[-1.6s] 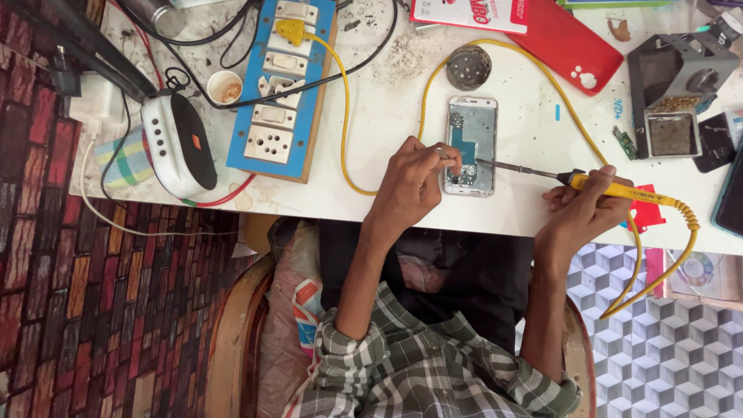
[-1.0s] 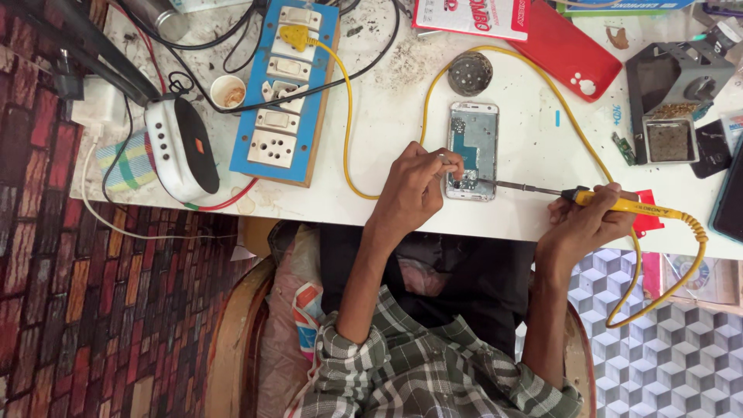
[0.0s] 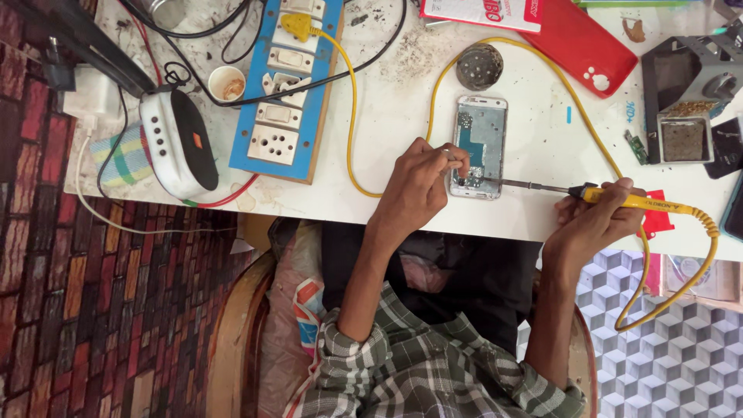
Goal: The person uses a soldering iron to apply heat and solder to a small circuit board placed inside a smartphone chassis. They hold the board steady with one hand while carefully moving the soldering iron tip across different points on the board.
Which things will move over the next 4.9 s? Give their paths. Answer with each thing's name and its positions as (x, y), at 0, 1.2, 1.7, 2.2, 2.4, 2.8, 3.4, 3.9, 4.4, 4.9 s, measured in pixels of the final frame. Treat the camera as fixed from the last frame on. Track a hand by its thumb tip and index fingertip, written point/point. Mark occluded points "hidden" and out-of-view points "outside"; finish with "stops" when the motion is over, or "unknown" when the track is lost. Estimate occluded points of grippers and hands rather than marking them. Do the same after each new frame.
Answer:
left hand: (439, 171)/(442, 174) (441, 170)/(446, 173) (442, 169)/(448, 174) (441, 172)/(448, 174) (441, 172)/(445, 175) (441, 170)/(460, 168) stops

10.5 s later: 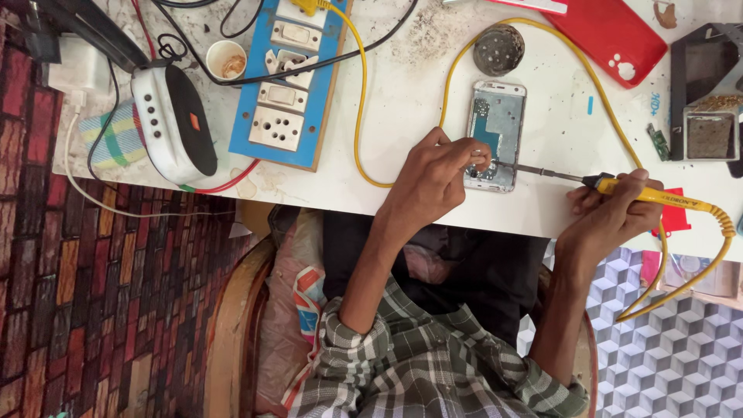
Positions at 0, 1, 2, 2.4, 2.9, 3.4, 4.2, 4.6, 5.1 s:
yellow soldering iron: (605, 185) (604, 189) (611, 184) (609, 182) (606, 186) (609, 188) (610, 188) (625, 187) (711, 236)
right hand: (649, 175)/(621, 192) (649, 179)/(624, 193) (657, 177)/(624, 192) (651, 174)/(615, 188) (649, 176)/(618, 190) (655, 180)/(623, 191) (656, 181)/(624, 190) (671, 189)/(632, 191) (737, 246)/(709, 251)

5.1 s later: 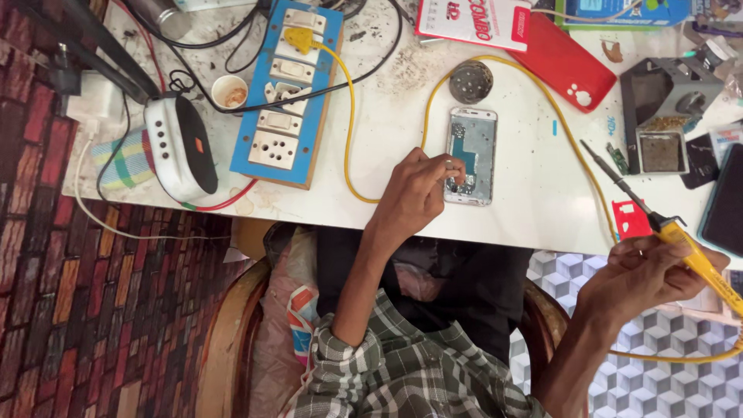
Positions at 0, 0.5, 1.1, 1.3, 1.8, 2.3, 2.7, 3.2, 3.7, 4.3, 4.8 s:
yellow soldering iron: (672, 235) (664, 247) (618, 212) (590, 198) (572, 198) (569, 198) (566, 196) (569, 196) (567, 195) (576, 199) (574, 201)
left hand: (443, 171)/(458, 171) (444, 171)/(457, 172) (437, 172)/(454, 167) (437, 172)/(449, 169) (435, 171)/(440, 172) (438, 171)/(455, 166) stops
right hand: (694, 242)/(673, 249) (703, 269)/(659, 259) (659, 208)/(624, 219) (628, 189)/(598, 198) (609, 188)/(582, 197) (604, 187)/(579, 198) (599, 186)/(578, 196) (604, 184)/(579, 196) (600, 181)/(578, 196) (611, 191)/(586, 198) (605, 193)/(585, 201)

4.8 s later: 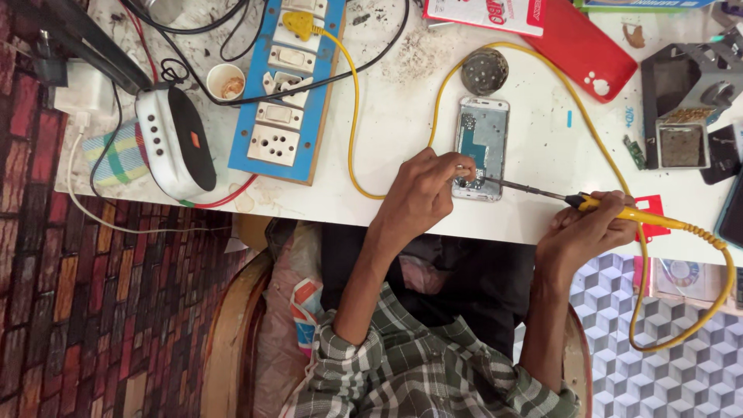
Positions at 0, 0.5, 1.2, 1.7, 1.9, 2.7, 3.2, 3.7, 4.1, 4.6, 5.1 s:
right hand: (621, 196)/(599, 203) (622, 195)/(597, 204) (623, 194)/(595, 202) (623, 196)/(601, 203) (621, 193)/(596, 202) (621, 194)/(596, 203) (618, 195)/(594, 204) (620, 196)/(598, 204) (626, 198)/(613, 198) (623, 195)/(607, 199) (627, 194)/(604, 199)

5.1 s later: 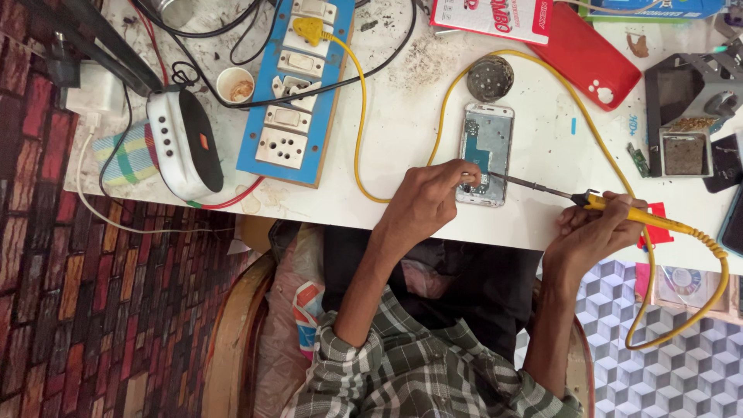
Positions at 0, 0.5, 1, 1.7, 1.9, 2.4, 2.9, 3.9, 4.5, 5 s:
yellow soldering iron: (594, 202) (594, 200) (592, 206) (595, 207) (593, 206) (593, 202) (619, 208) (608, 208) (594, 204) (590, 203)
right hand: (632, 198)/(608, 203) (627, 196)/(606, 201) (622, 203)/(608, 207) (626, 204)/(611, 204) (621, 203)/(607, 205) (626, 198)/(608, 204) (675, 214)/(636, 203) (652, 208)/(620, 209) (636, 198)/(609, 204) (630, 197)/(605, 204)

